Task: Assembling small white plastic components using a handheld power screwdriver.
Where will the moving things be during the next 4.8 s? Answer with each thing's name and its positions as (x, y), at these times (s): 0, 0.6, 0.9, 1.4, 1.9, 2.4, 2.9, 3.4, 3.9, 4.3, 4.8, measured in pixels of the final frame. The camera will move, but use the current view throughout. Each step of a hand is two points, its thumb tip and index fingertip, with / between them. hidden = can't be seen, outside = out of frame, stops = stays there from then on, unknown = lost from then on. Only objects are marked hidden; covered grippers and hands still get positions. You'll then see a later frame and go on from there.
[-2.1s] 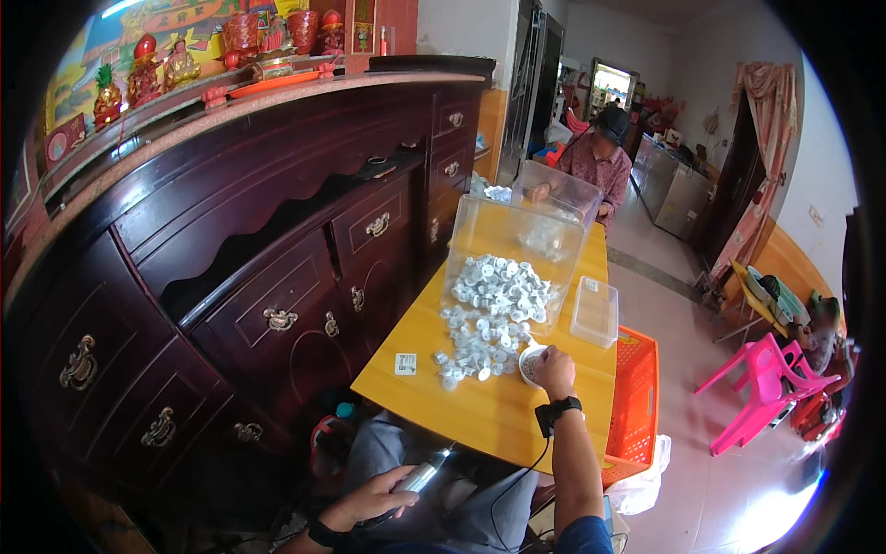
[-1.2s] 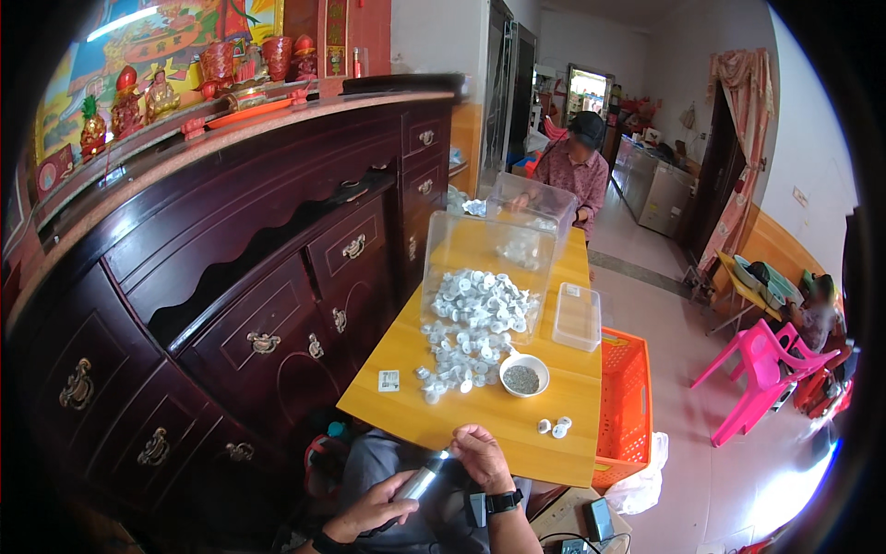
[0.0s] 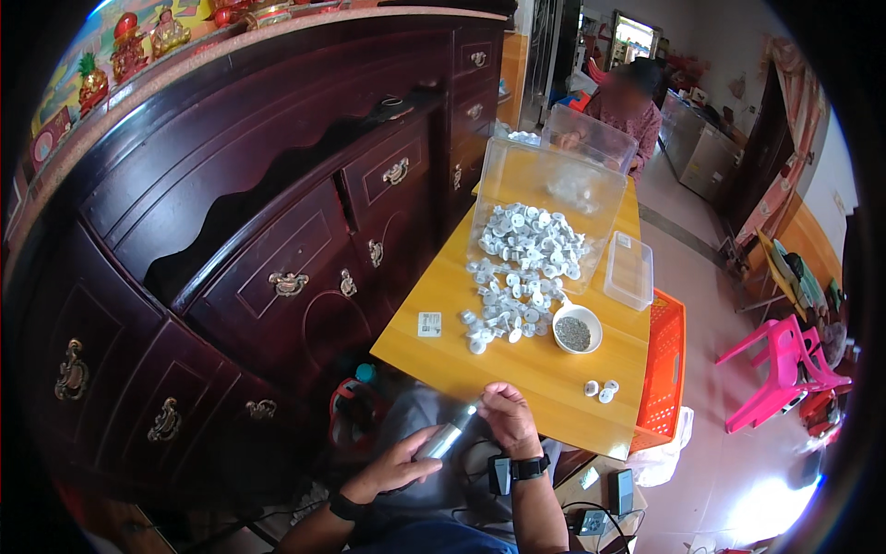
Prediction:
silver power screwdriver: (442, 440) (444, 429) (446, 428) (436, 420) (428, 410) (435, 412) (443, 416) stops
small round white plastic component: (476, 345) (476, 345) (476, 345) (476, 345) (478, 342) (488, 364) (491, 369) (492, 370) (493, 370) (491, 371) (487, 375)
left hand: (441, 463)/(446, 431) (441, 452)/(449, 416) (439, 449)/(450, 422) (432, 443)/(441, 420) (428, 436)/(432, 405) (434, 438)/(438, 408) (444, 441)/(448, 408) (450, 443)/(452, 408) (454, 441)/(456, 406) (452, 440)/(455, 406) (447, 438)/(452, 412)
right hand: (490, 394)/(489, 389) (498, 387)/(497, 384) (497, 388)/(496, 386) (478, 373)/(475, 364) (475, 351)/(486, 342) (483, 364)/(488, 358) (487, 368)/(486, 362) (490, 367)/(488, 362) (487, 369)/(486, 362) (485, 371)/(485, 364) (481, 376)/(482, 369)

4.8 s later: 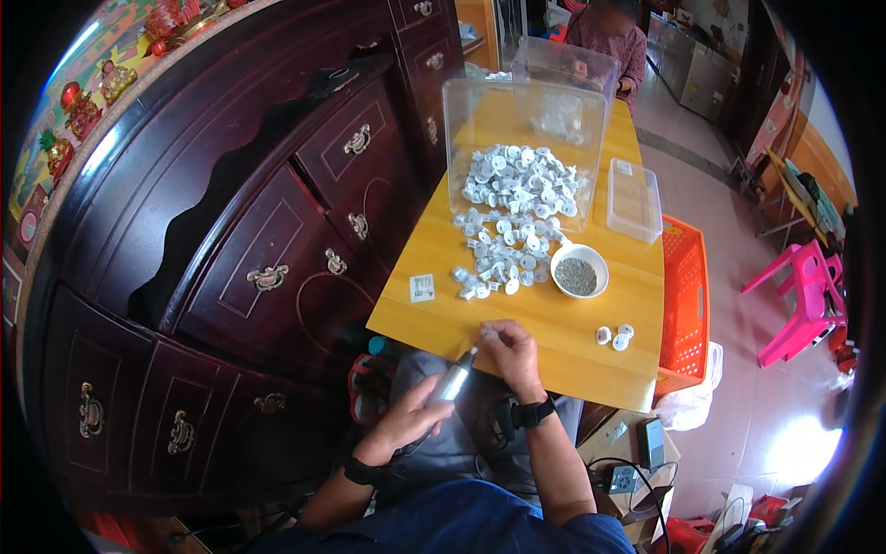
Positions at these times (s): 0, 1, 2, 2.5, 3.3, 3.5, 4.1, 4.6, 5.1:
silver power screwdriver: (450, 384) (400, 372) (402, 362) (411, 375) (430, 388) (430, 388) (425, 394) (433, 398) (445, 398)
small round white plastic component: (489, 334) (532, 326) stops
left hand: (452, 407)/(456, 378) (411, 387)/(408, 366) (411, 372)/(410, 354) (420, 394)/(418, 365) (432, 416)/(433, 380) (430, 417)/(431, 381) (429, 419)/(432, 384) (436, 425)/(433, 387) (443, 426)/(447, 388)
right hand: (484, 336)/(484, 328) (533, 325)/(535, 315) (495, 346)/(498, 341) (459, 329)/(456, 322) (471, 324)/(462, 329) (473, 325)/(463, 330) (470, 328)/(460, 338) (469, 335)/(460, 344) (517, 330)/(506, 330)

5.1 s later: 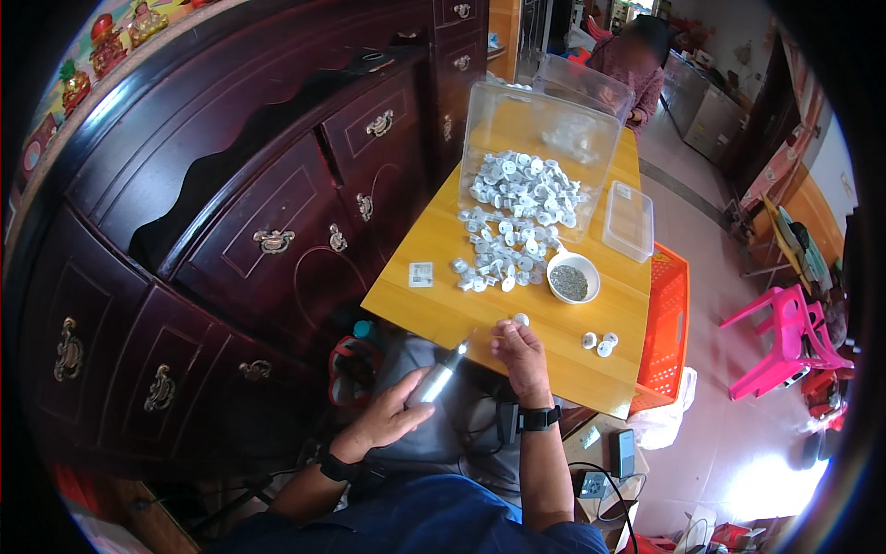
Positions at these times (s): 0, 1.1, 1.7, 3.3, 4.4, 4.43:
silver power screwdriver: (433, 382) (462, 375) (465, 376) (466, 374) (434, 387) (434, 387)
small round white plastic component: (521, 320) (507, 333) (506, 334) (504, 336) hidden hidden
left hand: (430, 409)/(436, 373) (463, 401)/(457, 364) (468, 402)/(461, 364) (469, 394)/(471, 372) (440, 412)/(439, 376) (440, 412)/(439, 376)
right hand: (508, 325)/(497, 325) (503, 333)/(504, 327) (503, 334)/(504, 329) (501, 336)/(501, 332) (563, 280)/(568, 280) (563, 279)/(568, 279)

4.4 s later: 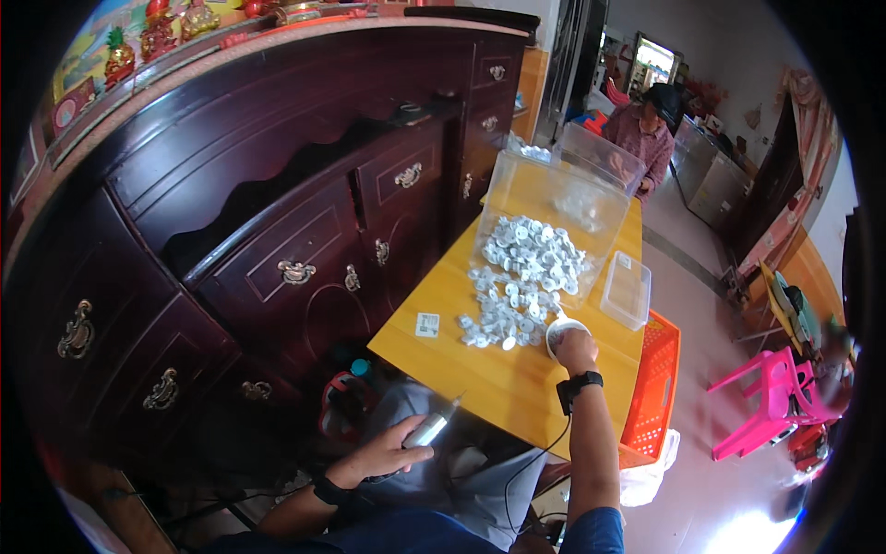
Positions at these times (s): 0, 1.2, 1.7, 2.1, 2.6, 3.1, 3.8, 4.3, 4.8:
silver power screwdriver: (428, 429) (441, 434) (439, 435) (440, 438) (435, 433) (431, 433) (407, 416) (410, 416) (420, 423)
small round white plastic component: hidden hidden hidden hidden hidden hidden (482, 341) (473, 338) (492, 364)
left hand: (432, 453)/(433, 420) (447, 458)/(448, 424) (444, 460)/(446, 427) (444, 464)/(446, 430) (441, 459)/(441, 424) (431, 458)/(438, 428) (413, 442)/(414, 405) (414, 443)/(417, 408) (425, 449)/(429, 412)
right hand: (557, 340)/(562, 341) (498, 384)/(498, 382) (493, 383)/(491, 379) (492, 387)/(489, 386) (479, 389)/(478, 385) (477, 389)/(476, 384) (472, 354)/(481, 337) (473, 346)/(476, 337) (498, 365)/(496, 358)

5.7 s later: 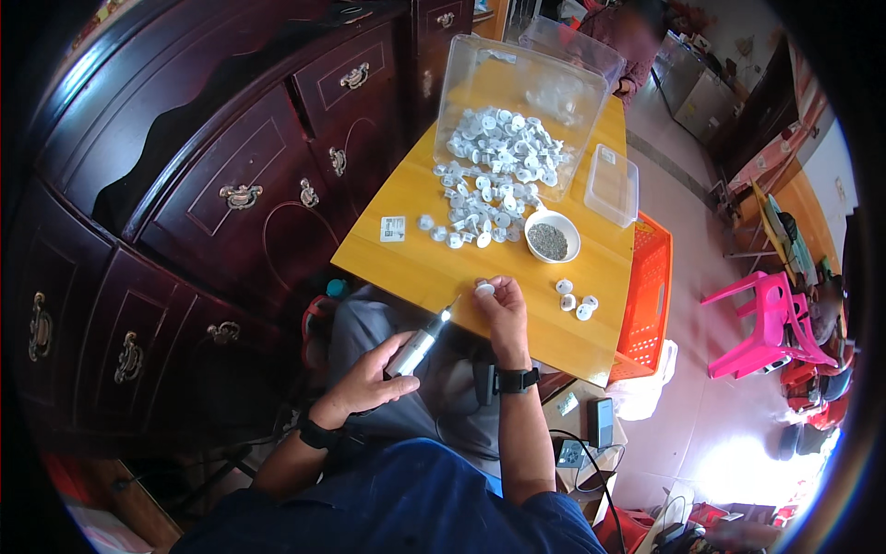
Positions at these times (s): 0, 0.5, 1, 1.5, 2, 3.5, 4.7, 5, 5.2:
silver power screwdriver: (414, 352) (414, 349) (420, 346) (428, 344) (429, 343) (428, 333) (387, 235) stops
small round white plastic component: (485, 289) (475, 291) (478, 294) (477, 295) (476, 296) (492, 295) (531, 301) (542, 302) (542, 302)
left hand: (419, 383)/(422, 339) (419, 379)/(420, 333) (427, 375)/(423, 334) (433, 371)/(431, 330) (436, 369)/(434, 329) (433, 355)/(435, 324) (418, 287)/(404, 250) (500, 373)/(494, 331) (499, 377)/(493, 357)
right hand: (482, 289)/(486, 279) (470, 291)/(471, 280) (471, 294)/(472, 285) (469, 296)/(469, 288) (468, 296)/(467, 290) (485, 296)/(482, 289) (530, 248)/(533, 239) (501, 239)/(501, 232) (501, 245)/(494, 235)

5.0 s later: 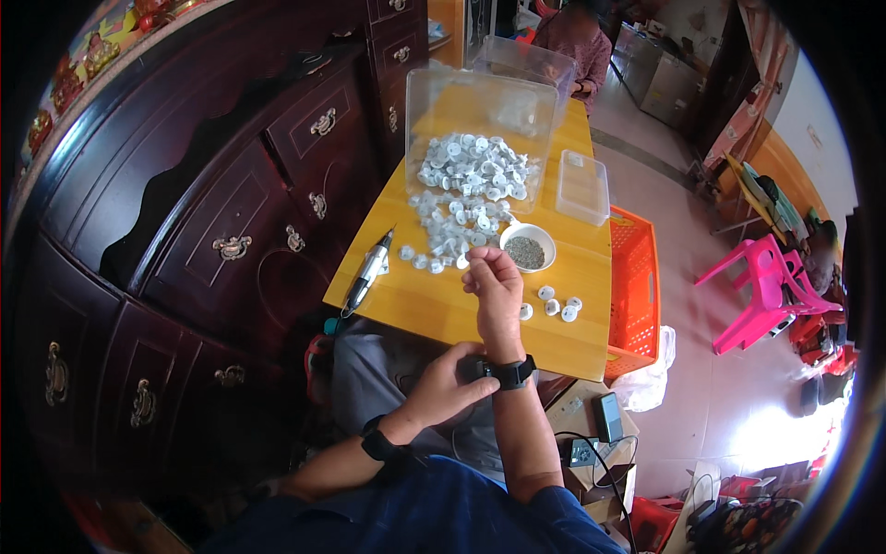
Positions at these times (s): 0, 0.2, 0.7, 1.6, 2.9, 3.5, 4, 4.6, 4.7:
left hand: (493, 384)/(483, 346) (493, 388)/(486, 371) (490, 396)/(482, 375) (498, 386)/(489, 381) (482, 412)/(479, 379) (481, 413)/(472, 387) (487, 407)/(475, 363) (489, 406)/(478, 380) (472, 391)/(463, 366)
right hand: (476, 259)/(475, 252) (476, 264)/(468, 256) (459, 259)/(455, 256) (372, 390)/(369, 382) (414, 358)/(409, 354) (440, 288)/(439, 282) (443, 280)/(440, 273) (476, 263)/(474, 253) (464, 273)/(463, 264)

